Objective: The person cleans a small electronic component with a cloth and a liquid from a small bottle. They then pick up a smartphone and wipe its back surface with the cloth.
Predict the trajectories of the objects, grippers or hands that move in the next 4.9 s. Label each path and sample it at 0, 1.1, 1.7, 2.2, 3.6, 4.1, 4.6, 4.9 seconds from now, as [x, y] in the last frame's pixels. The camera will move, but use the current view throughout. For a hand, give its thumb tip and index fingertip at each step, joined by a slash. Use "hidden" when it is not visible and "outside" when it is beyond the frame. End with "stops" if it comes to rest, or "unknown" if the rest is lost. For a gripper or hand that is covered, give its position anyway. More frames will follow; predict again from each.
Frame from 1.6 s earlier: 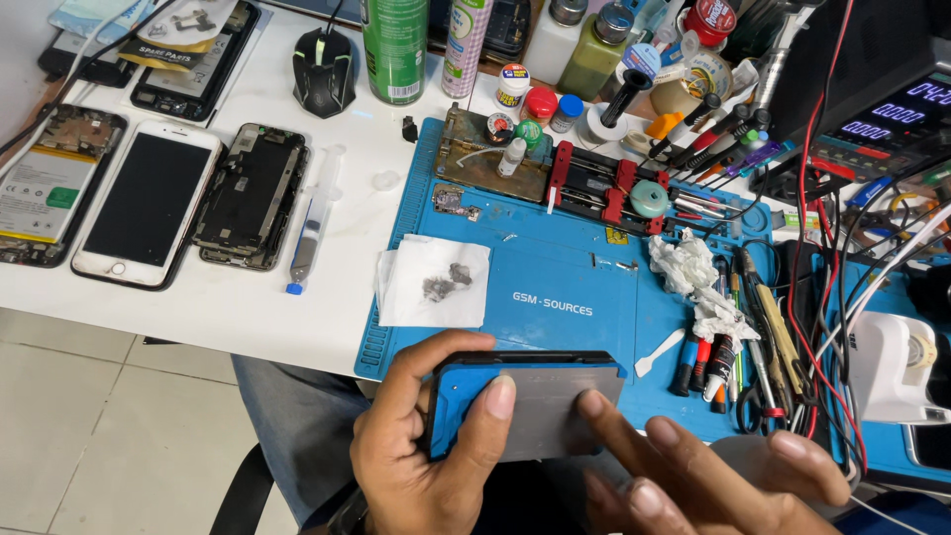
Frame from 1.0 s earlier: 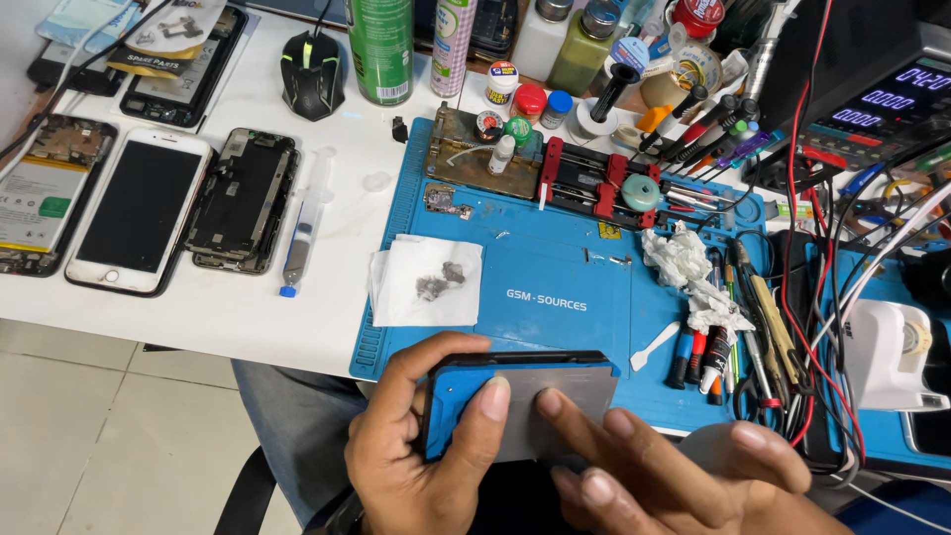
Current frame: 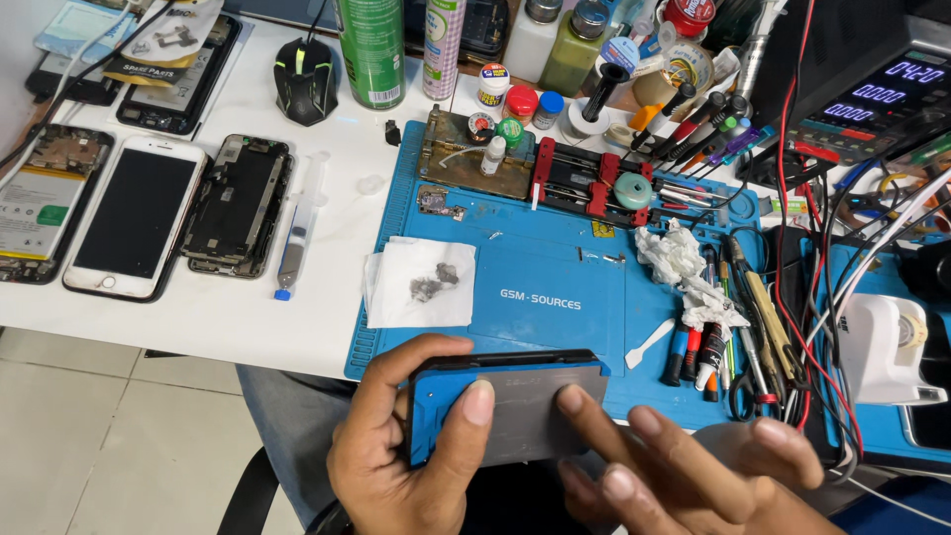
blue and black reballing jig with metal stencil: [504, 407] [493, 397] [301, 314] [350, 319] [457, 381] stops
left hand: [482, 382]/[465, 352] [471, 372]/[450, 341] [249, 300]/[236, 286] [310, 302]/[298, 285] [430, 362]/[415, 334] [434, 368]/[416, 336] [438, 369]/[420, 337] [432, 372]/[411, 335]
right hand: [579, 484]/[581, 442] [586, 467]/[594, 451] [471, 303]/[446, 263] [460, 306]/[447, 276] [548, 443]/[555, 426] [549, 453]/[575, 443] [545, 460]/[542, 422] [546, 461]/[532, 411]

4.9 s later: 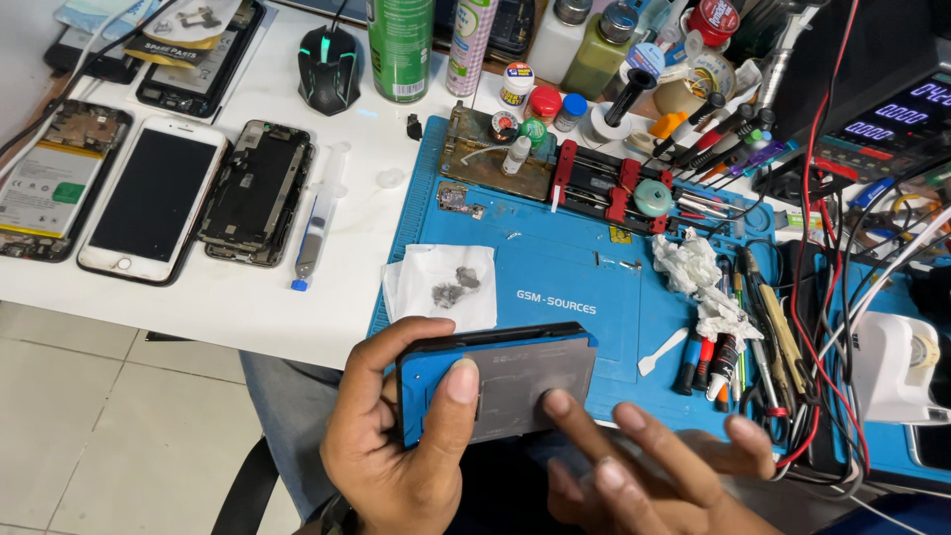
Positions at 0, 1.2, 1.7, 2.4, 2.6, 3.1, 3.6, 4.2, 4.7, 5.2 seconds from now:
blue and black reballing jig with metal stencil: [493, 383] [504, 391] [504, 390] [506, 384] [501, 383] [511, 385] [516, 386] [523, 388] [535, 395] [518, 387]
left hand: [466, 368]/[444, 331] [475, 370]/[453, 335] [477, 371]/[453, 333] [478, 362]/[452, 329] [474, 361]/[450, 327] [487, 364]/[464, 329] [491, 365]/[470, 330] [484, 367]/[478, 335] [488, 372]/[494, 337] [484, 365]/[474, 332]
right hand: [568, 463]/[555, 413] [565, 473]/[586, 461] [565, 465]/[604, 455] [576, 482]/[571, 451] [562, 480]/[570, 445] [549, 479]/[581, 463] [567, 489]/[584, 454] [554, 466]/[588, 450] [545, 482]/[579, 447] [581, 452]/[627, 440]

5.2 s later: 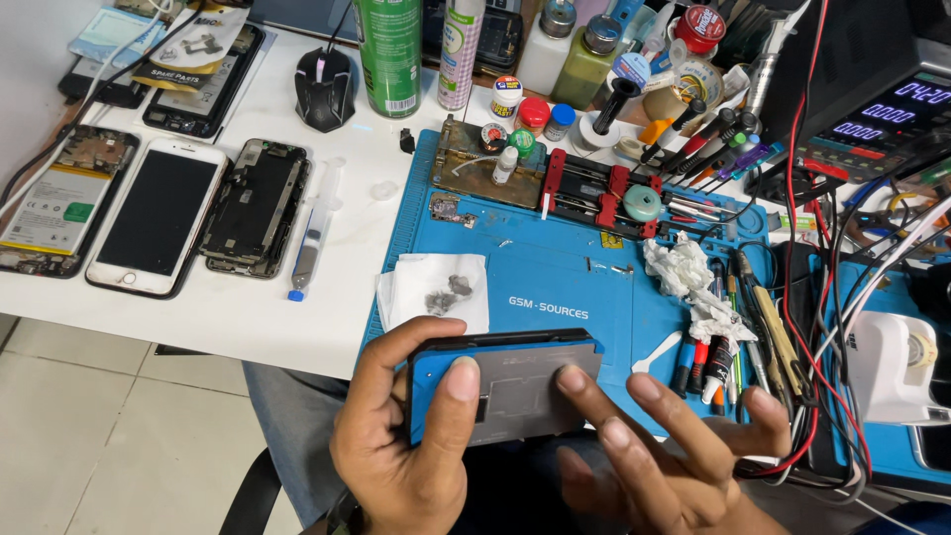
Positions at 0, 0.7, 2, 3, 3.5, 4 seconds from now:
left hand: [466, 367]/[459, 335] [463, 364]/[454, 335] [472, 364]/[464, 334] [471, 356]/[462, 327] [471, 358]/[463, 329] [456, 351]/[447, 323]
right hand: [567, 452]/[609, 438] [559, 455]/[601, 444] [554, 472]/[586, 452] [532, 487]/[548, 453] [534, 492]/[538, 456] [555, 465]/[588, 449]

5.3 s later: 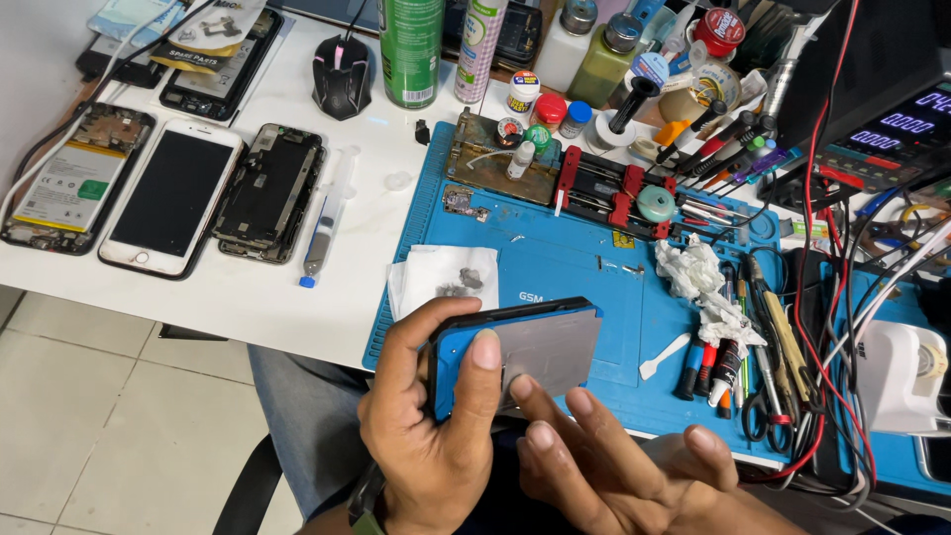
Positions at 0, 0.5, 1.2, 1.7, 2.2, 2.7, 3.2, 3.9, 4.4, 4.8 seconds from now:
blue and black reballing jig with metal stencil: [514, 358] [524, 363] [533, 368] [545, 384] [554, 392] [561, 392] [560, 389] [559, 385] [570, 394] [567, 397]
left hand: [487, 340]/[474, 311] [497, 346]/[486, 315] [507, 351]/[494, 321] [537, 367]/[531, 329] [551, 374]/[539, 335] [551, 371]/[547, 335] [547, 364]/[548, 336] [541, 363]/[542, 331] [554, 368]/[551, 335] [548, 371]/[548, 336]
right hand: [566, 471]/[547, 436] [587, 477]/[552, 450] [548, 475]/[568, 444] [583, 489]/[554, 452] [609, 437]/[613, 462] [599, 503]/[593, 476] [587, 502]/[574, 474] [588, 496]/[578, 460] [607, 475]/[608, 451] [605, 483]/[609, 449]

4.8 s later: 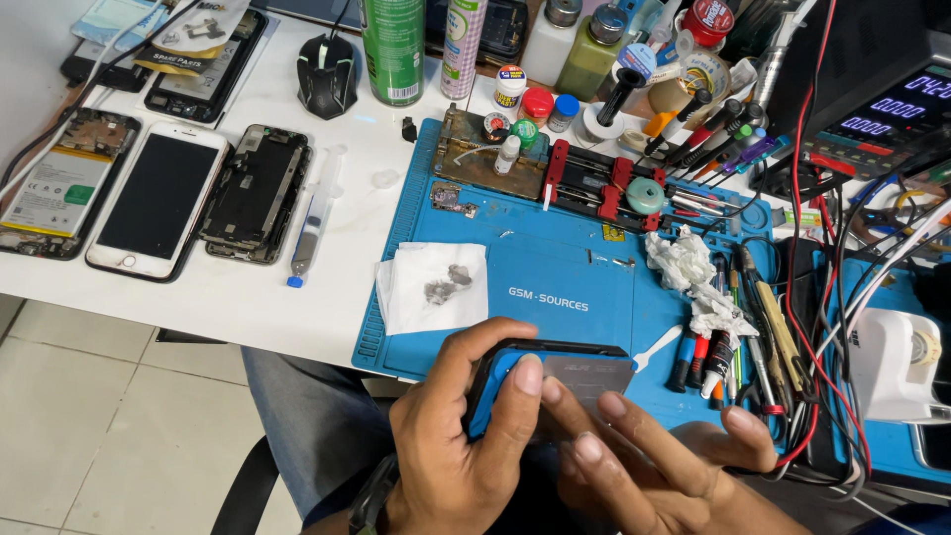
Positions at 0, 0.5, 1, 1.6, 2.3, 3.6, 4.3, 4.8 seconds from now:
blue and black reballing jig with metal stencil: [547, 391] [548, 402] [557, 413] [554, 408] [551, 374] [526, 354] [527, 361] [525, 362]
left hand: [526, 366]/[527, 330] [549, 369]/[557, 345] [570, 373]/[577, 359] [562, 368]/[568, 350] [534, 368]/[521, 328] [501, 378]/[474, 333] [506, 361]/[485, 323] [497, 354]/[483, 319]
right hand: [590, 477]/[593, 443] [626, 487]/[605, 443] [691, 473]/[593, 460] [623, 503]/[597, 453] [595, 458]/[600, 434] [539, 434]/[557, 427] [598, 408]/[594, 416] [567, 459]/[567, 439]

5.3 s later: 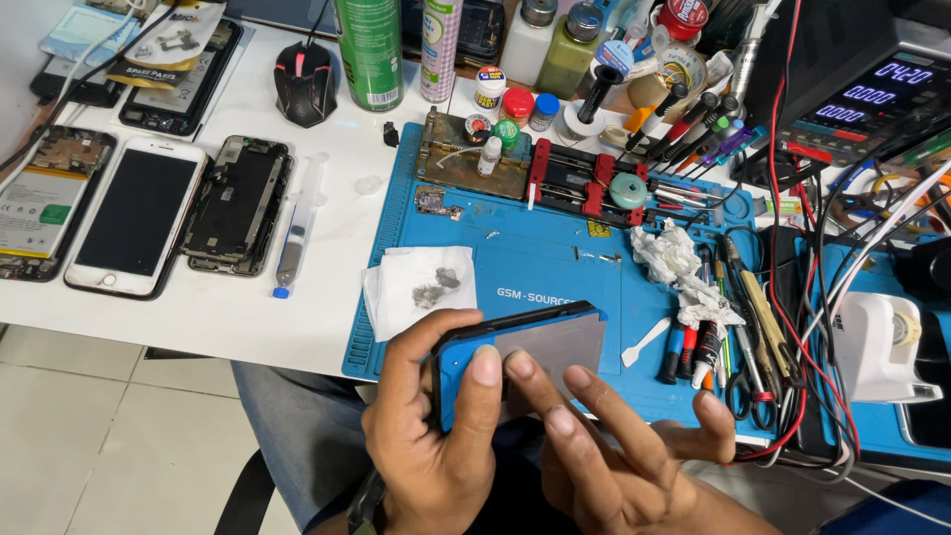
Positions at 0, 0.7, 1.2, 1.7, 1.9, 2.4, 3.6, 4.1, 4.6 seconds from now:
blue and black reballing jig with metal stencil: [519, 364] [501, 369] [492, 367] [479, 366] [484, 366] [495, 365] [518, 375] [505, 338] [538, 339]
left hand: [486, 356]/[474, 321] [469, 359]/[454, 329] [461, 363]/[447, 329] [438, 357]/[425, 324] [445, 356]/[431, 327] [458, 360]/[446, 327] [491, 355]/[488, 321] [498, 315]/[493, 291] [539, 383]/[513, 289]
right hand: [563, 450]/[559, 422] [588, 407]/[583, 415] [594, 398]/[582, 406] [545, 440]/[551, 440] [544, 445]/[576, 418] [526, 460]/[529, 389] [537, 457]/[526, 406] [739, 393]/[751, 384] [648, 365]/[628, 337]

